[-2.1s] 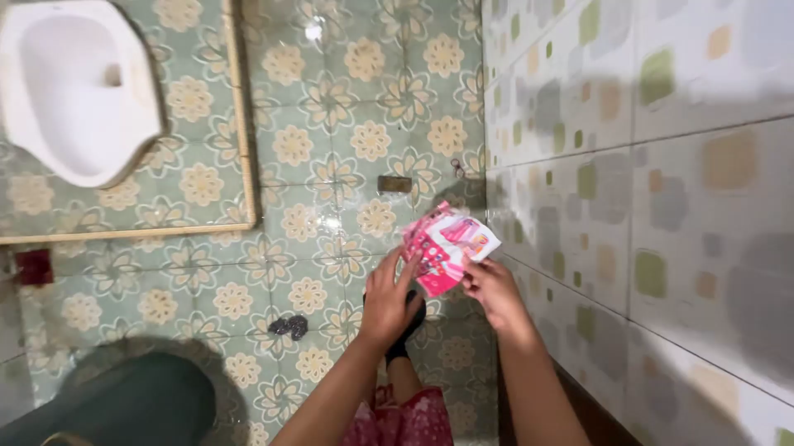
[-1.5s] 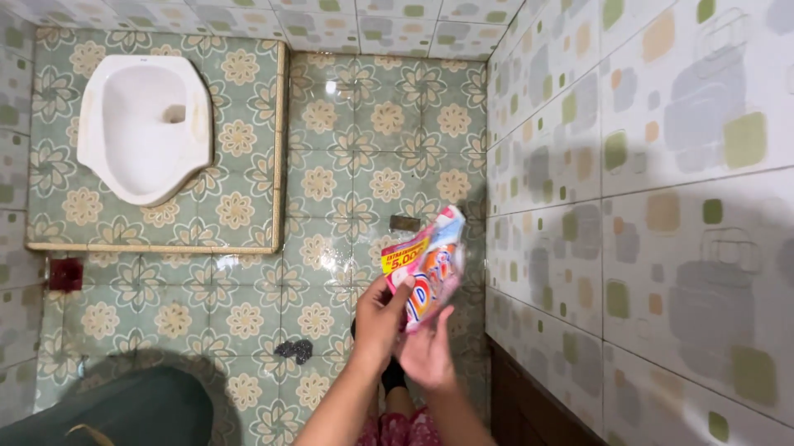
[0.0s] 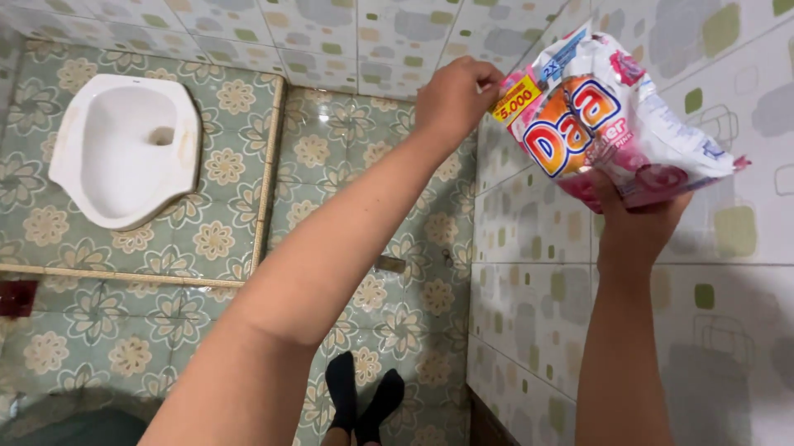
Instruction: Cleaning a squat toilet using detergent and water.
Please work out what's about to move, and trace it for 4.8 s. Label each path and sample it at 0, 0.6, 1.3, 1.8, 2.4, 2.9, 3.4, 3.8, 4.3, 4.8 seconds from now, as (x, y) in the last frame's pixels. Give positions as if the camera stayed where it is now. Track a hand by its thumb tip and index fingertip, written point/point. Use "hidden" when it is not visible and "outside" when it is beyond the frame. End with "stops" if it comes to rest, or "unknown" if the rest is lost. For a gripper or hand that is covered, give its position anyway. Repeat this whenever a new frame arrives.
pink and white Daia detergent bag: (602, 124) (612, 272) (556, 144) (458, 161) (367, 154) outside outside outside (509, 18) (541, 65)
left hand: (496, 91)/(499, 85) (542, 205)/(542, 204) (463, 109)/(460, 104) (377, 148)/(372, 137) (278, 140)/(282, 134) outside outside outside outside (502, 44)/(503, 42)
right hand: (592, 178)/(666, 157) (604, 319)/(680, 297) (554, 175)/(619, 157) (474, 204)/(516, 180) (389, 193)/(416, 171) (358, 15)/outside outside outside (510, 47)/(551, 20) (540, 92)/(579, 76)

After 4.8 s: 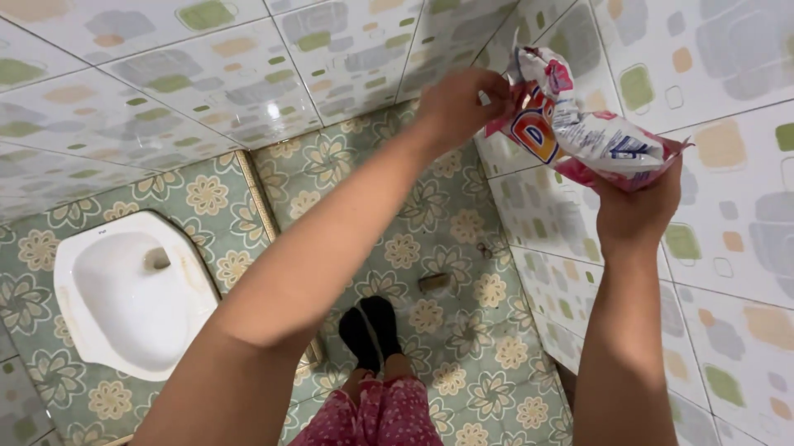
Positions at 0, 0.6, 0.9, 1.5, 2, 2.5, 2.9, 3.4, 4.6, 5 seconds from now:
pink and white Daia detergent bag: (571, 128) (502, 141) (395, 190) (162, 221) outside outside outside outside (91, 310) (47, 136)
left hand: (510, 109)/(506, 97) (429, 121)/(433, 105) (338, 189)/(342, 162) (222, 429)/(213, 419) outside outside outside outside outside outside
right hand: (582, 163)/(628, 141) (521, 181)/(531, 163) (415, 223)/(407, 206) (208, 255)/(212, 213) outside outside outside outside (126, 319)/(109, 287) (104, 165)/(91, 108)

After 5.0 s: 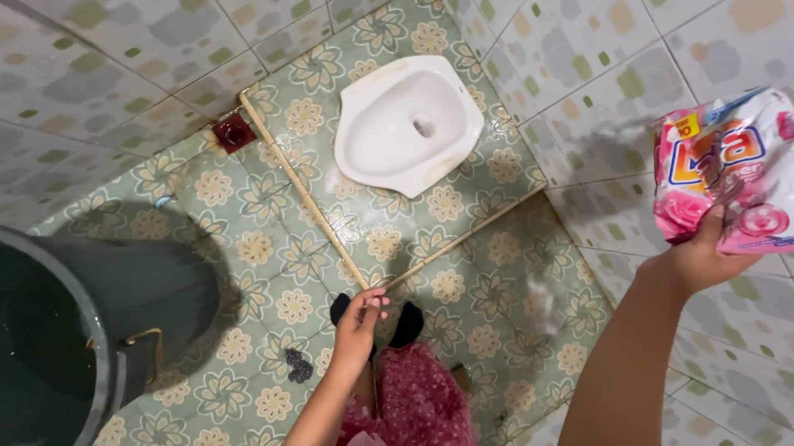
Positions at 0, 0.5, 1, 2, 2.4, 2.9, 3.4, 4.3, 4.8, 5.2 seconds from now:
pink and white Daia detergent bag: (726, 171) (718, 164) (622, 182) outside (529, 95) (446, 213) (295, 136) (68, 51) (214, 100) (374, 167)
left hand: (377, 301)/(383, 293) (373, 303)/(380, 296) (355, 307)/(361, 298) (320, 309)/(326, 297) (327, 305)/(334, 294) (369, 307)/(373, 295) (334, 313)/(337, 300) (261, 333)/(265, 319) (263, 339)/(268, 326) (286, 335)/(291, 321)
right hand: (710, 210)/(766, 207) (704, 204)/(765, 200) (617, 214)/(652, 208) (544, 41)/(588, 20) (524, 139)/(515, 130) (446, 253)/(435, 251) (282, 188)/(307, 154) outside (178, 153)/(202, 91) (362, 207)/(360, 192)

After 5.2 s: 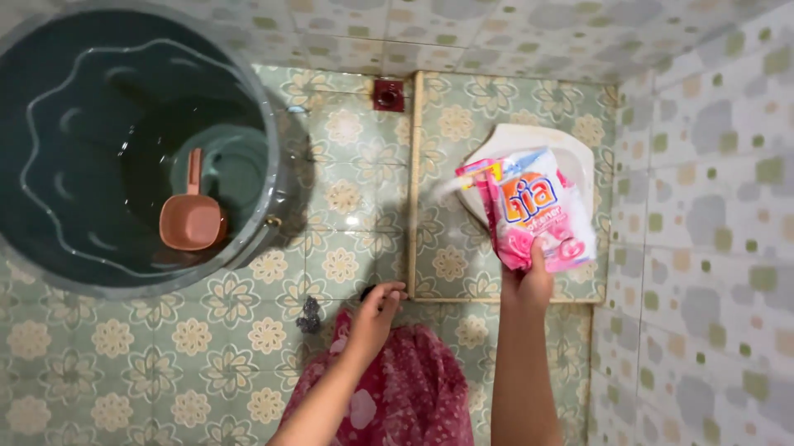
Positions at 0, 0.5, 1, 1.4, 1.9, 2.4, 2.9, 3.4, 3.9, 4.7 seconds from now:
pink and white Daia detergent bag: (531, 208) (491, 311) (446, 409) outside outside outside outside outside stops
left hand: (397, 296)/(403, 287) (467, 386)/(459, 360) outside/(438, 442) outside outside outside outside outside outside (312, 439)/(321, 426)
right hand: (539, 240)/(537, 226) (493, 359)/(487, 353) outside/(410, 424) outside outside outside outside outside outside outside

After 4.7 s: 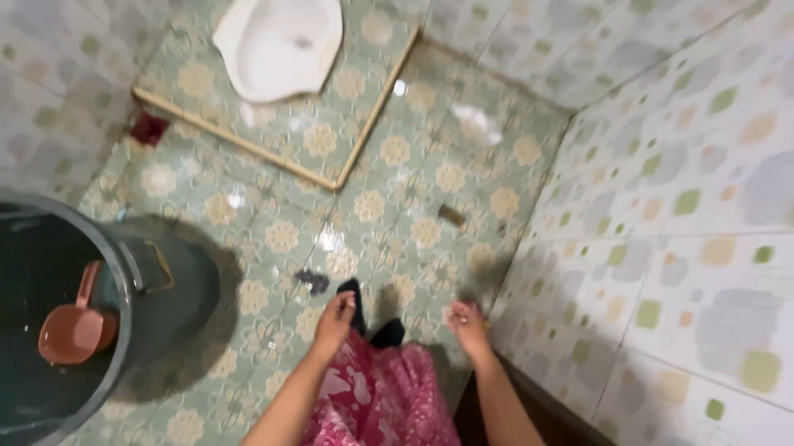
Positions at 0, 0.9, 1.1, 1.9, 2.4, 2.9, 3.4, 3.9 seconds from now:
left hand: (350, 301)/(350, 292) (308, 289)/(308, 282) (288, 293)/(288, 284) (261, 170)/(268, 164) (299, 187)/(305, 183) (321, 164)/(327, 161) (375, 124)/(378, 116) (441, 44)/(440, 42)
right hand: (452, 313)/(451, 304) (430, 309)/(426, 300) (405, 296)/(401, 288) (493, 261)/(493, 258) (514, 276)/(512, 275) (460, 182)/(460, 174) (512, 169)/(510, 166) (572, 71)/(567, 75)

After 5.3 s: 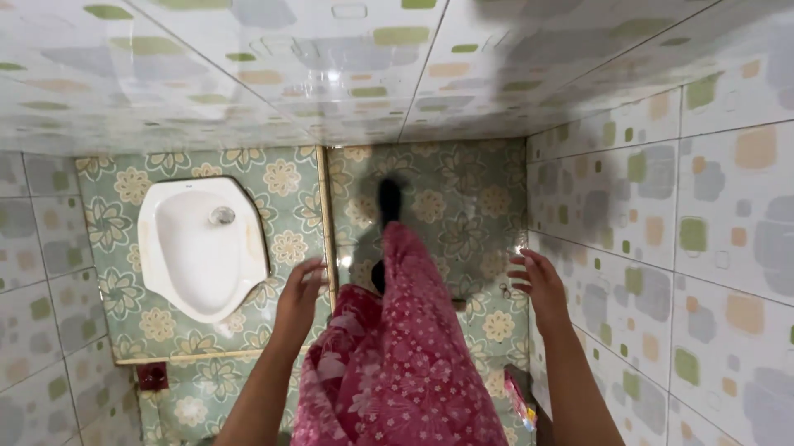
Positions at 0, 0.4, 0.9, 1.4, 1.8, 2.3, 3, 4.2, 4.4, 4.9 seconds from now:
left hand: (318, 277)/(320, 262) (315, 307)/(318, 294) (259, 375)/(262, 358) (243, 350)/(244, 333) (271, 345)/(272, 328) (285, 320)/(284, 305) (302, 245)/(300, 232) (299, 245)/(296, 233) (301, 237)/(298, 225) (299, 254)/(289, 242)
right hand: (528, 261)/(521, 252) (451, 221)/(444, 212) (393, 234)/(383, 225) (419, 217)/(412, 208) (410, 239)/(403, 229) (379, 216)/(370, 206) (381, 169)/(368, 162) (378, 155)/(365, 152) (418, 183)/(407, 180) (430, 180)/(417, 175)

